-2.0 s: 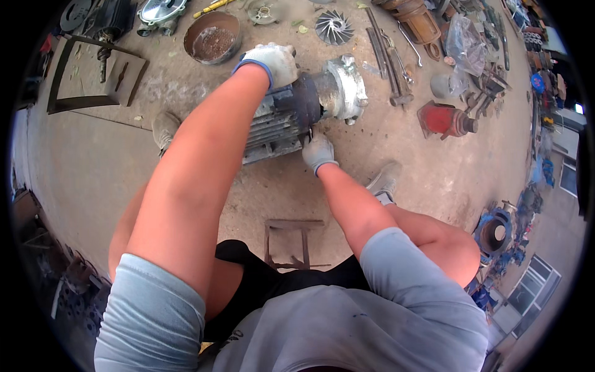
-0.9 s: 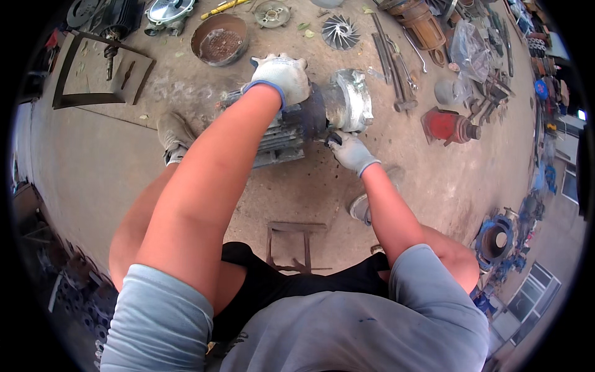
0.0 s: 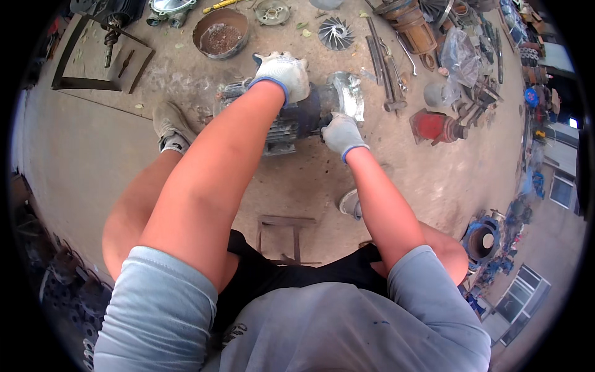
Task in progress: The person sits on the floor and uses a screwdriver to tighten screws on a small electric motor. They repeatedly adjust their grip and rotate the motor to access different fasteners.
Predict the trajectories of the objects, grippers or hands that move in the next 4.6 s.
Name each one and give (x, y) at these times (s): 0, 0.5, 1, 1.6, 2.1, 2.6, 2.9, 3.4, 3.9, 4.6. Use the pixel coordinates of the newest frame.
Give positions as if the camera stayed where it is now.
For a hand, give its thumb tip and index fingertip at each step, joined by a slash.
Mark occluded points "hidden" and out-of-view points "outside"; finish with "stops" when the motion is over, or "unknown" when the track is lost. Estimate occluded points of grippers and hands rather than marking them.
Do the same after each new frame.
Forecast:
gray finned electric motor with silver pump housing: (289, 115) (288, 115) (290, 114) (292, 124) (270, 121) (312, 119) (305, 128) (302, 123) (302, 117) (295, 121)
black-handled screwdriver: (323, 132) (314, 145) (312, 141) hidden hidden (329, 150) (320, 150) (309, 153) (315, 152) (322, 150)
left hand: (303, 82)/(296, 68) (303, 81)/(296, 65) (304, 81)/(297, 65) (289, 94)/(284, 88) (305, 96)/(301, 81) (331, 85)/(323, 72) (325, 88)/(315, 72) (317, 92)/(311, 71) (319, 90)/(314, 69) (315, 97)/(313, 71)
right hand: (326, 128)/(327, 124) (320, 150)/(319, 143) (316, 154)/(316, 147) (320, 153)/(322, 155) (339, 153)/(333, 156) (333, 163)/(331, 157) (319, 164)/(321, 154) (306, 159)/(310, 151) (314, 158)/(317, 150) (325, 152)/(327, 149)

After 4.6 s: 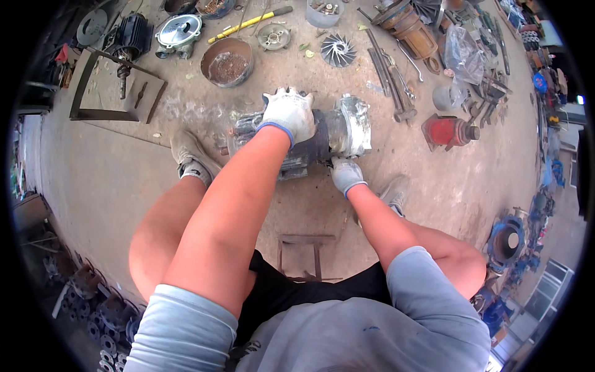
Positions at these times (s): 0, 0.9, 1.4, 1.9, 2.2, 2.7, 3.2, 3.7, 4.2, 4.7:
black-handled screwdriver: (329, 164) (344, 155) (331, 165) (324, 163) (326, 175) (328, 173) (324, 172) (321, 168) (314, 164) (321, 160)
left hand: (311, 123)/(306, 98) (311, 105)/(302, 91) stops
right hand: (331, 165)/(333, 162) (339, 160)/(340, 157) (336, 170)/(334, 171) (328, 173)/(328, 172) (326, 181)/(328, 172) (327, 180)/(329, 175) (324, 178)/(327, 175) (319, 177)/(323, 171) (313, 167)/(318, 159) (322, 165)/(325, 159)

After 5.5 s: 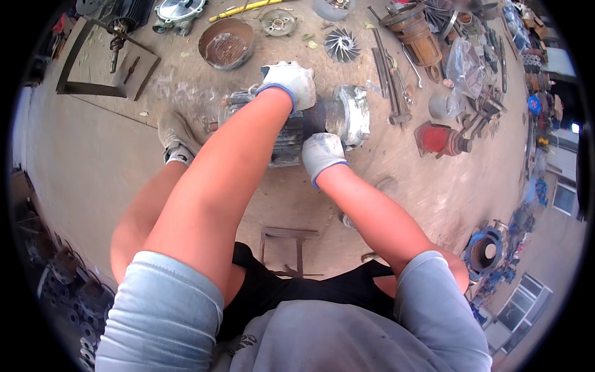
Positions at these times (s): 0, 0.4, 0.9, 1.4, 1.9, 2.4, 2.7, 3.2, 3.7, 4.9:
right hand: (311, 149)/(313, 150) (316, 143)/(316, 140) (313, 169)/(314, 171) (304, 157)/(309, 154) (319, 155)/(325, 148) (328, 161)/(327, 163) (329, 164)/(326, 159) (322, 160)/(323, 155) (316, 154)/(316, 152) (315, 158)/(316, 153)

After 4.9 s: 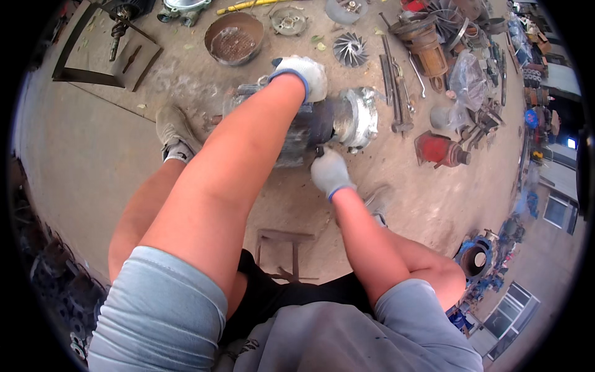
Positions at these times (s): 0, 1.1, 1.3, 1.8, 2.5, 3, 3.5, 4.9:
gray finned electric motor with silver pump housing: (300, 126) (304, 127) (307, 124) (302, 123) (320, 99) (327, 114) (318, 178) (291, 249)
black-handled screwdriver: (320, 152) (312, 159) (328, 168) (360, 128) (367, 131) (368, 125) (365, 127) hidden
left hand: (319, 88)/(316, 75) (317, 87)/(310, 75) (320, 86)/(311, 73) (320, 95)/(313, 79) (348, 85)/(342, 79) (338, 85)/(331, 79) (280, 137)/(265, 128) (291, 213)/(271, 182)
right hand: (318, 161)/(318, 156) (310, 162)/(318, 147) (325, 168)/(331, 159) (360, 127)/(360, 134) (367, 132)/(364, 141) (365, 127)/(364, 136) (369, 127)/(374, 129) (340, 142)/(345, 139)

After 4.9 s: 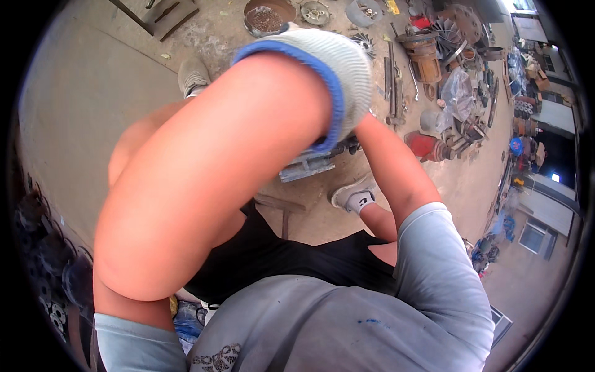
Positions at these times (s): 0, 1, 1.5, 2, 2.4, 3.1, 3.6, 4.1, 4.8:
black-handled screwdriver: hidden hidden hidden (339, 160) (341, 161) (346, 159) (344, 145) (336, 157) (327, 167)
left hand: (342, 100)/(330, 79) (352, 103)/(338, 88) (344, 102)/(333, 87) (334, 124)/(329, 99) (349, 113)/(336, 93) (358, 122)/(344, 103) (365, 125)/(350, 101) (350, 126)/(338, 102) (345, 133)/(340, 100)
right hand: (343, 118)/(348, 117) (347, 140)/(350, 141) (333, 145)/(334, 147) (337, 164)/(341, 149) (338, 165)/(340, 153) (348, 158)/(344, 157) (357, 147)/(357, 145) (344, 153)/(339, 158) (339, 166)/(335, 165)

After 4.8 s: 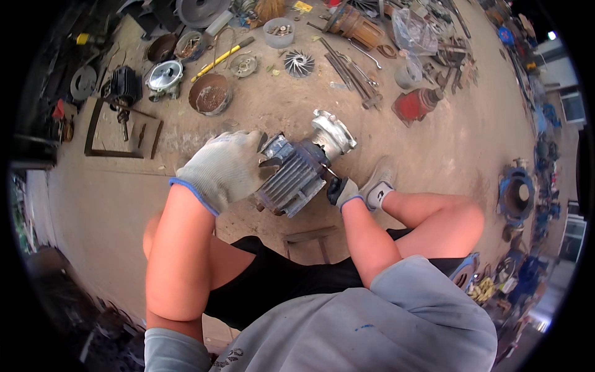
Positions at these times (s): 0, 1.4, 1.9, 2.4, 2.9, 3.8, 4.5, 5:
black-handled screwdriver: (334, 181) (341, 176) (343, 166) (348, 143) (343, 135) hidden (336, 171) (329, 173)
left hand: (269, 167)/(255, 143) (262, 175)/(249, 148) (255, 176)/(243, 152) (256, 180)/(242, 160) (256, 171)/(243, 154) (253, 158)/(247, 153) (279, 149)/(264, 139) (312, 148)/(296, 123)
right hand: (345, 174)/(338, 177) (345, 173)/(341, 171) (341, 155)/(337, 158) (341, 141)/(343, 138) (334, 139)/(341, 135) (311, 149)/(315, 137) (338, 176)/(342, 168) (334, 182)/(335, 178)

